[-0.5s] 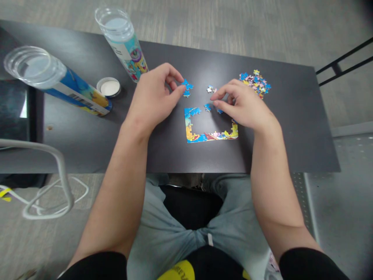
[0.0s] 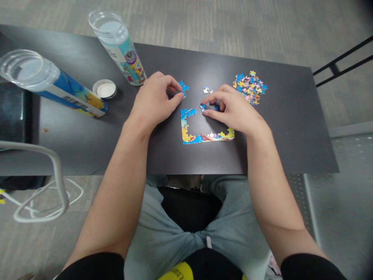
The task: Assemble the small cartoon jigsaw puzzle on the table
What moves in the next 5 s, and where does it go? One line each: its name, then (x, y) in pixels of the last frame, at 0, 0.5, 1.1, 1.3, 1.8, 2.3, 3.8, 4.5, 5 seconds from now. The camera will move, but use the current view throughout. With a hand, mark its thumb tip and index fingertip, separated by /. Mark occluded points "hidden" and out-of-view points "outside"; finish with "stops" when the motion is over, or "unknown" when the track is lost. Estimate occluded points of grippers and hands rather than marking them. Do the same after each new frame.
blue and white puzzle piece: (203, 108) (211, 109) stops
blue puzzle piece: (215, 108) (215, 108) (215, 108) (215, 108) (217, 111) (204, 113) (197, 97) (202, 103) (202, 110)
blue puzzle piece: (184, 95) (184, 95) (183, 96) (182, 95) (182, 96) (180, 98) hidden (161, 105) hidden
left hand: (186, 98)/(181, 94) (180, 95)/(173, 93) (183, 103)/(181, 97) (181, 103)/(182, 97) (182, 105)/(181, 98) (185, 105)/(183, 101) (204, 96)/(190, 86) (187, 70)/(174, 81) (169, 105)/(163, 100)
right hand: (205, 114)/(200, 107) (209, 111)/(212, 108) (210, 109)/(212, 106) (222, 104)/(222, 100) (212, 118)/(218, 111) (205, 117)/(202, 114) (196, 107)/(197, 105) (197, 106)/(204, 102) (196, 111)/(203, 107)

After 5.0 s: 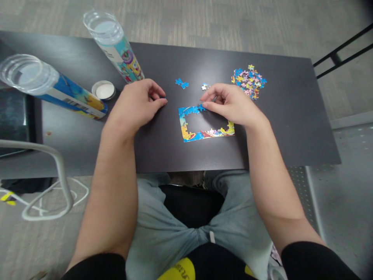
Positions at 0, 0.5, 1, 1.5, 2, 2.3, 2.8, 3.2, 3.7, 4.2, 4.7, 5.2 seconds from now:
blue puzzle piece: hidden hidden hidden hidden (166, 100) (166, 99) (166, 99) (167, 100) (168, 100) (169, 96) (182, 93) (186, 92)
left hand: (168, 103)/(162, 99) (188, 112)/(182, 106) (189, 112)/(183, 107) (187, 111)/(183, 107) (171, 109)/(167, 99) (168, 107)/(164, 101) (169, 108)/(164, 101) (170, 107)/(165, 102) (169, 107)/(165, 100) (169, 100)/(172, 94) (186, 95)/(178, 98) (169, 95)/(169, 96)
right hand: (195, 108)/(201, 104) (198, 109)/(199, 99) (194, 114)/(201, 109) (201, 101)/(207, 102) (209, 109)/(212, 103) (210, 111)/(212, 105) (213, 111)/(212, 105) (211, 115)/(209, 107) (211, 115)/(211, 107) (210, 107)/(210, 101) (181, 93)/(188, 99) (185, 91)/(192, 97)

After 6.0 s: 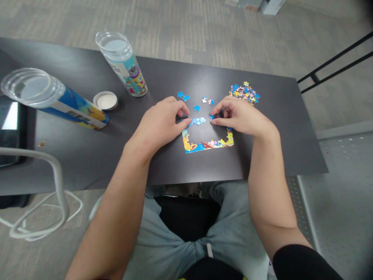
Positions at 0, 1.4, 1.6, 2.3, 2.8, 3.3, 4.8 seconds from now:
partly assembled puzzle border: (207, 134) (207, 134) (207, 134) (201, 136) stops
blue and white puzzle piece: (212, 117) (205, 122) stops
blue puzzle piece: (197, 108) (197, 108) (197, 108) (197, 108) (197, 108) (200, 109) (209, 119)
blue corner puzzle piece: (186, 98) (186, 98) (186, 98) (186, 98) (186, 98) (186, 98) (195, 107)
left hand: (186, 122)/(187, 118) (191, 139)/(182, 124) (188, 139)/(180, 125) (186, 147)/(175, 132) (182, 121)/(180, 115) (180, 105)/(184, 92) (195, 117)/(186, 98)
right hand: (211, 123)/(212, 118) (220, 106)/(220, 105) (224, 105)/(223, 104) (209, 107)/(211, 106) (197, 112)/(195, 108) (200, 112)/(199, 110) (208, 123)/(209, 118)

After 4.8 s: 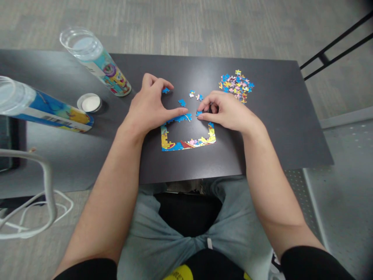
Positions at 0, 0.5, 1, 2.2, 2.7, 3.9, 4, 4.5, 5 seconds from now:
blue puzzle piece: (199, 114) (191, 117) stops
white and blue puzzle piece: (192, 94) (192, 94) (192, 94) (201, 113) (199, 118) (196, 116) stops
pink and blue puzzle piece: (199, 97) (199, 97) (199, 97) (199, 97) (199, 97) (203, 99) (202, 101) (202, 109) (199, 114)
right hand: (199, 118)/(198, 114) (189, 121)/(194, 118) (190, 115)/(190, 110) (193, 121)/(202, 116) (198, 126)/(202, 118) (206, 103)/(201, 98) (206, 104)/(203, 101) (199, 113)/(204, 109) (197, 121)/(204, 116)

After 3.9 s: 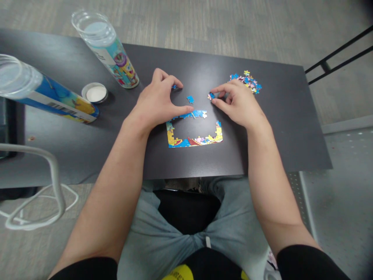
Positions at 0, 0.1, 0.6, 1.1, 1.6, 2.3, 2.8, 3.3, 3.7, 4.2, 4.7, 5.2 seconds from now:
pink and blue puzzle piece: (211, 96) (210, 99) (211, 106) (208, 112) (208, 113) stops
blue puzzle piece: (175, 87) (175, 87) (175, 87) (175, 87) (175, 87) (174, 87) (186, 93) (209, 103) (219, 117) stops
left hand: (188, 113)/(181, 93) (189, 113)/(182, 93) (189, 112)/(183, 92) (189, 112)/(183, 92) (190, 112)/(183, 93) (184, 95)/(176, 87) (190, 97)/(185, 93) (210, 96)/(196, 93) (198, 113)/(192, 101) (200, 112)/(193, 102) (199, 102)/(186, 95) (196, 105)/(192, 99)
right hand: (212, 102)/(209, 96) (212, 102)/(210, 100) (207, 111)/(211, 107) (205, 118)/(212, 114) (206, 117)/(211, 114) (205, 113)/(212, 111) (204, 107)/(210, 105) (203, 106)/(206, 99) (214, 119)/(220, 115) (213, 123)/(221, 118) (213, 121)/(220, 119) (214, 116)/(219, 112)

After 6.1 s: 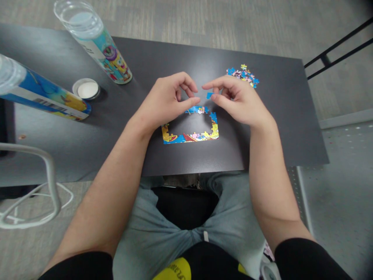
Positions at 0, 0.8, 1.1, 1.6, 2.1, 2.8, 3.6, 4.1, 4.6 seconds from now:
blue corner puzzle piece: (209, 96) (211, 107) (211, 108) (212, 108) (212, 108) hidden hidden hidden hidden
pile of colorful puzzle pieces: (242, 78) (242, 78) (242, 78) (242, 78) (242, 78) (238, 82) (231, 88) (232, 93) (234, 93)
left hand: (203, 105)/(195, 95) (196, 112)/(191, 104) (197, 112)/(192, 105) (195, 112)/(192, 104) (194, 88)/(183, 90) (231, 142)/(228, 148) (242, 175)/(239, 176) (239, 182)/(236, 184) (222, 149)/(219, 151)
right hand: (206, 101)/(202, 95) (205, 114)/(215, 108) (204, 114)/(214, 109) (207, 113)/(213, 110) (208, 104)/(215, 104) (244, 80)/(254, 66) (215, 109)/(216, 75) (222, 118)/(223, 96) (231, 119)/(235, 106)

